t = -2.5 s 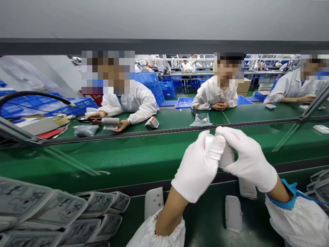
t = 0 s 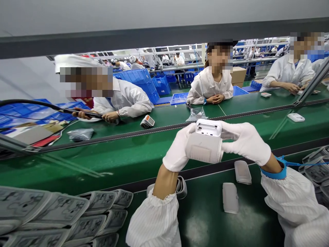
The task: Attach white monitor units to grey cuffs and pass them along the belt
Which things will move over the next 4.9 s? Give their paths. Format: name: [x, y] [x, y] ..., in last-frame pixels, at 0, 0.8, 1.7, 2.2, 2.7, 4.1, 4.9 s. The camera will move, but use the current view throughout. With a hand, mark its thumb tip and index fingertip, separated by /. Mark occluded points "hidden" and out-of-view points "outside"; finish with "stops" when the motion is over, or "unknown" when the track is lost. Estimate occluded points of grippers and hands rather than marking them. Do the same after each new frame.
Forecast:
white monitor unit: [208, 128] [197, 119] [219, 116] stops
grey cuff: [204, 148] [204, 132] [220, 122] stops
white monitor unit: [296, 117] [296, 117] [296, 117] hidden hidden [195, 124] [195, 135]
grey cuff: [243, 172] [243, 172] [243, 172] [243, 172] [243, 172] [217, 119] [211, 130]
left hand: [207, 129]/[210, 125] [202, 131]/[202, 122] [224, 155]/[223, 146] [226, 155]/[226, 148] [211, 134]/[217, 133] [220, 129]/[205, 119] [179, 112]/[206, 137]
right hand: [214, 144]/[205, 127] [214, 127]/[208, 121] unknown

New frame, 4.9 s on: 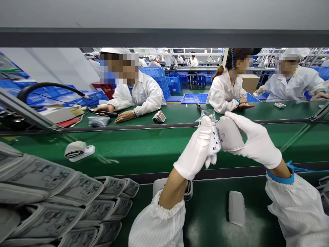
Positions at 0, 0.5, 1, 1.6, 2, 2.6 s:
white monitor unit: [214, 137] [221, 133] [212, 118] [224, 121] [221, 121] [215, 119]
grey cuff: [230, 134] [237, 133] [228, 138] [232, 143] [228, 142] [221, 132]
left hand: [206, 112]/[223, 141] [240, 148]/[223, 118] [210, 115]/[220, 113] [231, 127]/[229, 116] [219, 121]/[225, 118] [224, 128]/[222, 126]
right hand: [224, 146]/[222, 112] [229, 142]/[229, 110] [241, 131]/[232, 113] [236, 135]/[235, 111] [227, 136]/[226, 110] [221, 129]/[221, 121]

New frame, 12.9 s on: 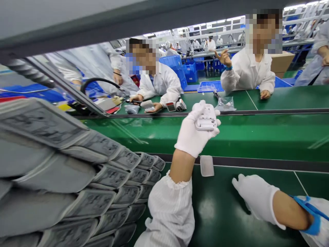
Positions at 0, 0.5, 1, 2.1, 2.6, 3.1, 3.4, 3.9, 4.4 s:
white monitor unit: [206, 118] [218, 126] [211, 123] [217, 116] [223, 119] [216, 125] [216, 126] [216, 125] [218, 127]
grey cuff: [247, 168] [229, 105] [245, 114] [229, 116] [242, 114] [235, 118] [234, 121] [234, 121] [229, 126]
left hand: [206, 104]/[210, 102] [227, 110]/[229, 106] [212, 93]/[217, 93] [232, 119]/[225, 106] [243, 119]/[231, 105] [215, 99]/[228, 108] [216, 97]/[228, 108] [213, 98]/[231, 107] [225, 108]/[231, 110]
right hand: [255, 210]/[232, 184] [228, 123]/[243, 78] [238, 138]/[243, 85] [223, 133]/[229, 93] [235, 116]/[231, 110] [225, 135]/[227, 99] [225, 137]/[225, 103] [222, 140]/[226, 100] [227, 135]/[222, 104]

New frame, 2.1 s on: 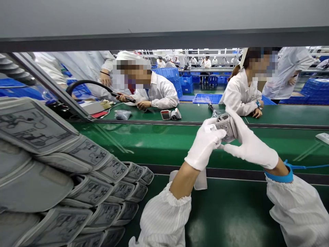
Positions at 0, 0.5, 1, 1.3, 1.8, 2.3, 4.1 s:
white monitor unit: [214, 128] [218, 131] [213, 136] [214, 138] [214, 137] [216, 139] [214, 123]
grey cuff: [226, 128] [237, 127] [230, 130] [231, 133] [231, 133] [227, 137] [217, 143]
left hand: [228, 130]/[222, 119] [238, 132]/[227, 118] [214, 112]/[224, 121] [216, 111]/[224, 121] [213, 111]/[228, 120] [224, 120]/[227, 123] unknown
right hand: [220, 144]/[225, 107] [231, 128]/[227, 123] [221, 146]/[223, 112] [221, 148]/[222, 116] [219, 151]/[223, 113] [223, 146]/[220, 117] [225, 135]/[220, 120]

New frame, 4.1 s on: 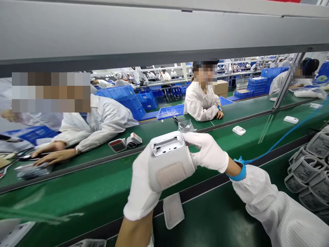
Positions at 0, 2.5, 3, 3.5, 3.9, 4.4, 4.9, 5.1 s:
white monitor unit: [167, 145] [224, 127] [224, 127] [224, 127] hidden hidden hidden hidden
grey cuff: [171, 169] [226, 132] [226, 132] [226, 132] hidden hidden hidden hidden
white monitor unit: [239, 130] hidden [197, 132] [148, 156] [157, 153] [171, 153] [164, 148] [172, 146]
grey cuff: [173, 210] [173, 210] [173, 210] [184, 174] [195, 137] [190, 139] [171, 144] [183, 140]

